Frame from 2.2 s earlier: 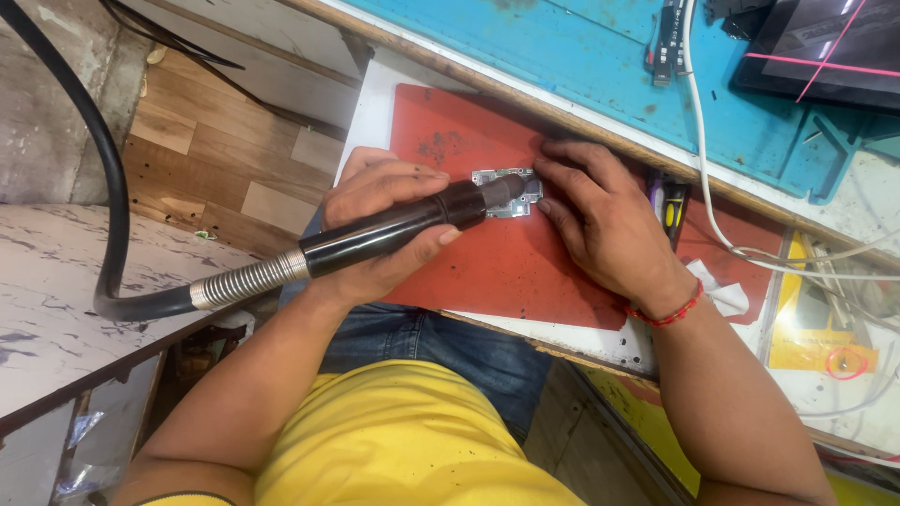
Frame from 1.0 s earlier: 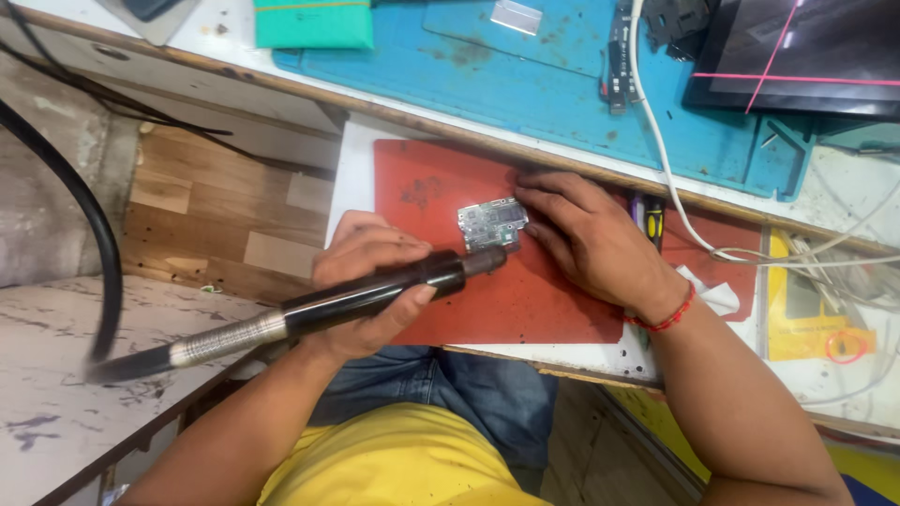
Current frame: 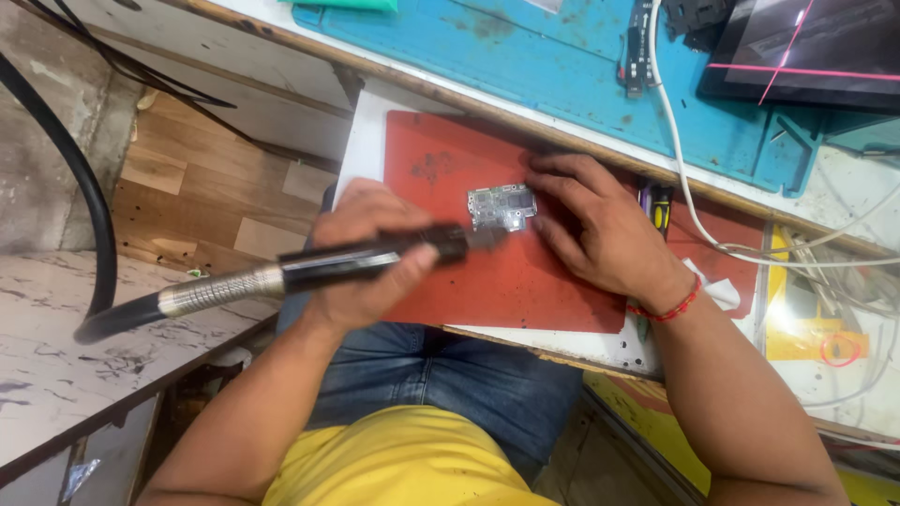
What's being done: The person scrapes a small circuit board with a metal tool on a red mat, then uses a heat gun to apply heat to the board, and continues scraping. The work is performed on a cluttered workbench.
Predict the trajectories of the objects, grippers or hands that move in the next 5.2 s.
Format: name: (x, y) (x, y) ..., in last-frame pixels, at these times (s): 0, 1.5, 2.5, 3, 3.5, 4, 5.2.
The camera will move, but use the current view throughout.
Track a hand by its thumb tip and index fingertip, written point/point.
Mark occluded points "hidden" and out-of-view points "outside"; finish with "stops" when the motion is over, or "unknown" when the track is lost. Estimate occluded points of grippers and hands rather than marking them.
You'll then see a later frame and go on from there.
black heat gun with hose: (374, 259) (370, 265) (364, 243) (370, 258) (374, 260) (387, 273) (368, 262)
left hand: (437, 260)/(424, 227) (420, 259)/(409, 221) (428, 257)/(416, 217) (429, 260)/(416, 217) (431, 261)/(419, 215) (439, 271)/(429, 229) (423, 249)/(404, 214)

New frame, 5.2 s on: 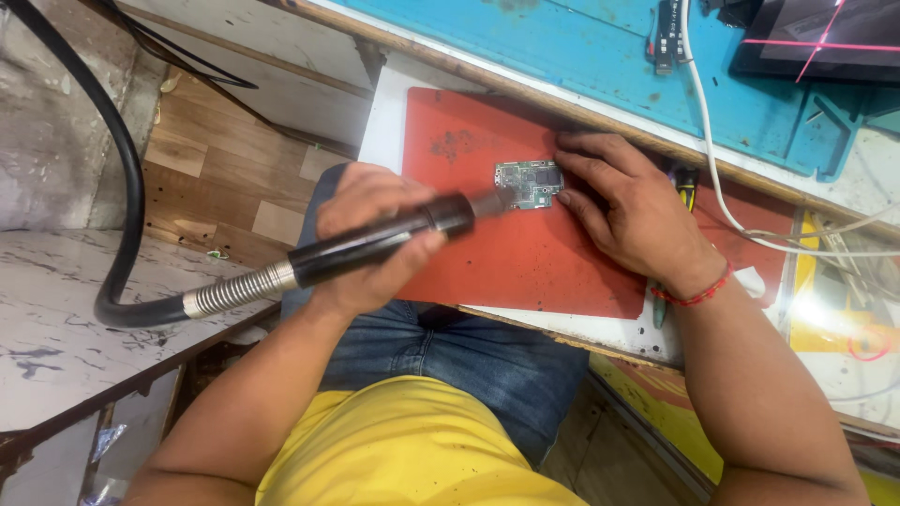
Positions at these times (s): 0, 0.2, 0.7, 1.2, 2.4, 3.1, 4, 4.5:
black heat gun with hose: (382, 240) (398, 249) (387, 235) (395, 239) (393, 231) (395, 229) (405, 237) (380, 242)
left hand: (439, 229)/(420, 193) (451, 246)/(439, 207) (444, 232)/(432, 191) (454, 247)/(443, 203) (454, 234)/(437, 189) (458, 238)/(440, 188) (462, 251)/(450, 202) (433, 236)/(423, 200)

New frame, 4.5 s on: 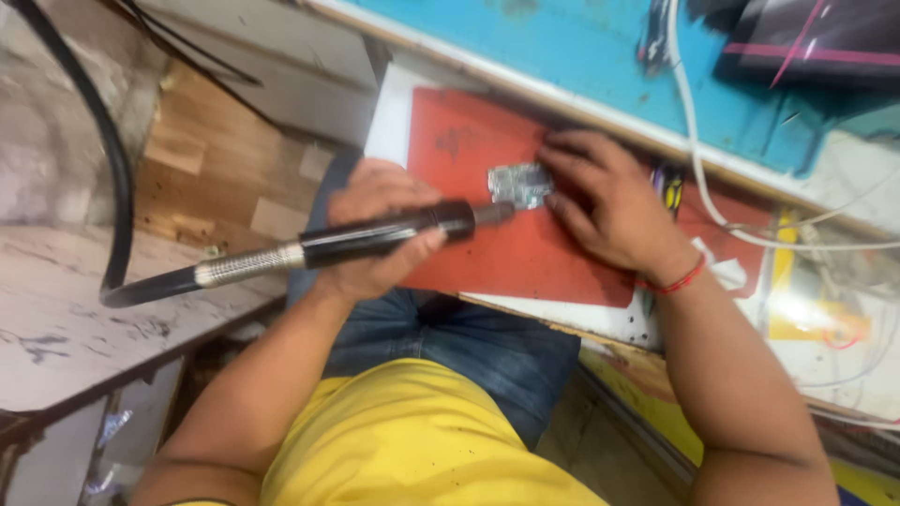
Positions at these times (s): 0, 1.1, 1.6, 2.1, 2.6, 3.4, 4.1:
black heat gun with hose: (388, 235) (360, 229) (444, 236) outside outside stops
small circuit board: (520, 184) (536, 207) (530, 205) (522, 203) stops
purple and green toothbrush: (658, 187) (658, 187) (658, 187) (658, 187) (658, 187) (692, 219) (600, 230)
left hand: (437, 230)/(427, 195) (428, 234)/(421, 192) (362, 253)/(390, 221) outside outside (513, 233)/(511, 185) (505, 235)/(505, 185)
right hand: (557, 199)/(545, 154) (565, 228)/(568, 186) (493, 251)/(489, 193) (564, 272)/(611, 234) (650, 284)/(691, 259) (673, 231)/(708, 224) (607, 282)/(622, 271)

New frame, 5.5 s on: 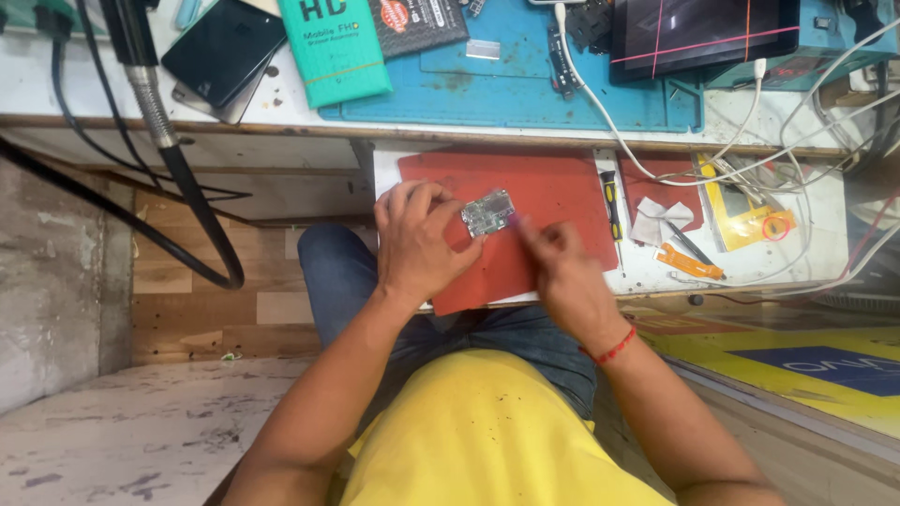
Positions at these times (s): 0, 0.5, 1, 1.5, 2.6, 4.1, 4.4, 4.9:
purple and green toothbrush: (522, 228) (469, 282) (504, 229) (543, 207) (505, 234) (490, 235) (485, 235) (511, 213)
left hand: (479, 242)/(462, 214) (478, 260)/(461, 228) (478, 253)/(457, 214) (477, 260)/(455, 225) (476, 258)/(453, 221) stops
right hand: (544, 276)/(513, 234) (526, 286)/(497, 251) (537, 273)/(509, 241) (543, 268)/(520, 234) (538, 287)/(503, 251) (532, 287)/(494, 241) (522, 278)/(489, 238) (543, 270)/(518, 231)

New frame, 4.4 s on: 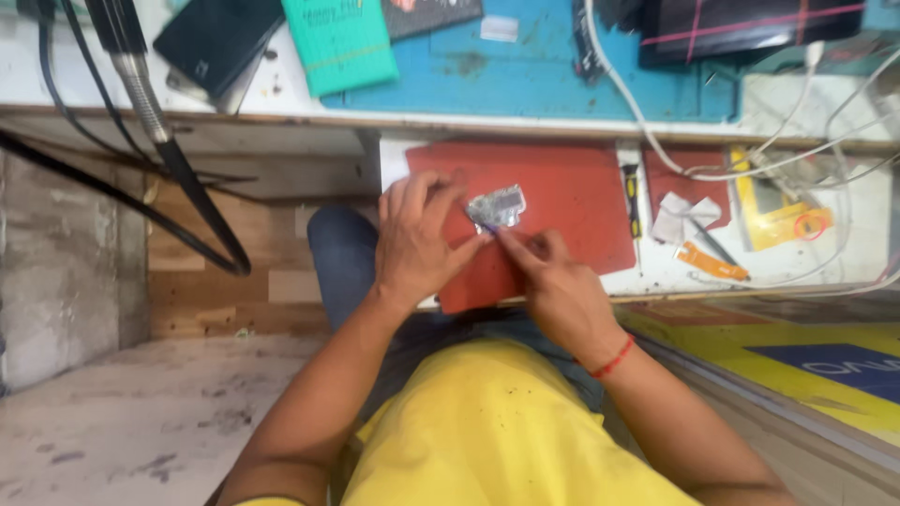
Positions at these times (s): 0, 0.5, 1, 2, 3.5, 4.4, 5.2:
purple and green toothbrush: (495, 229) (526, 208) (523, 198) (511, 191) (520, 199) (524, 189) (501, 231)
left hand: (484, 237)/(464, 182) (483, 237)/(465, 200) (484, 237)/(467, 204) (486, 232)/(470, 199) (481, 234)/(466, 200) (479, 235)/(462, 202) (480, 241)/(457, 192)
right hand: (534, 266)/(500, 221) (557, 257)/(532, 215) (556, 252)/(533, 205) (550, 256)/(524, 210) (556, 248)/(527, 202) (563, 245)/(532, 196) (542, 269)/(501, 219)

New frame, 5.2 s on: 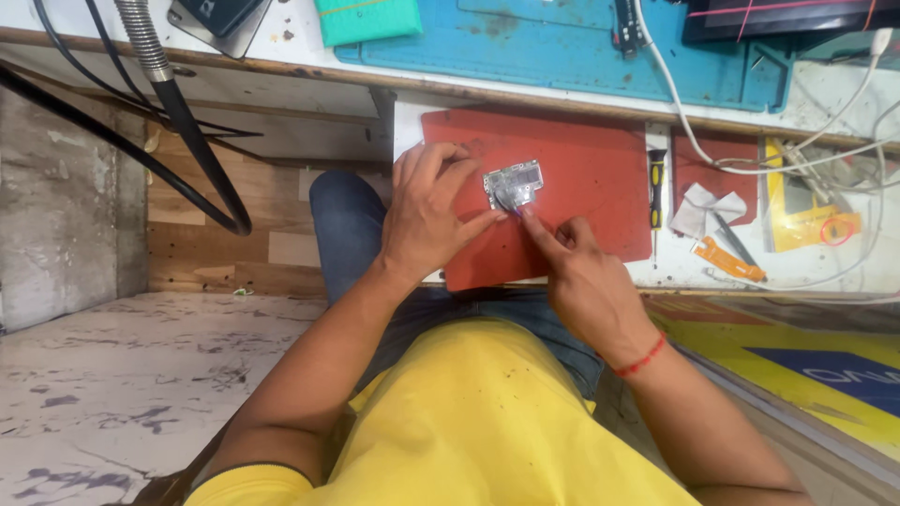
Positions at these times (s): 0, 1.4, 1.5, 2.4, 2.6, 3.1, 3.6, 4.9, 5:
purple and green toothbrush: (517, 209) (520, 210) (528, 212) (527, 196) (551, 190) (541, 207) (534, 170) (506, 193) (532, 160)
left hand: (494, 218)/(474, 163) (503, 221)/(488, 168) (501, 227)/(490, 172) (502, 228)/(496, 173) (506, 232)/(498, 183) (503, 220)/(480, 163) (499, 210)/(464, 166) (489, 208)/(474, 169) (489, 210)/(471, 171)
right hand: (557, 253)/(518, 197) (553, 253)/(524, 199) (554, 255)/(529, 204) (559, 256)/(532, 210) (582, 250)/(559, 199) (573, 258)/(545, 205) (564, 229)/(541, 179) (550, 233)/(508, 191) (568, 213)/(536, 162)

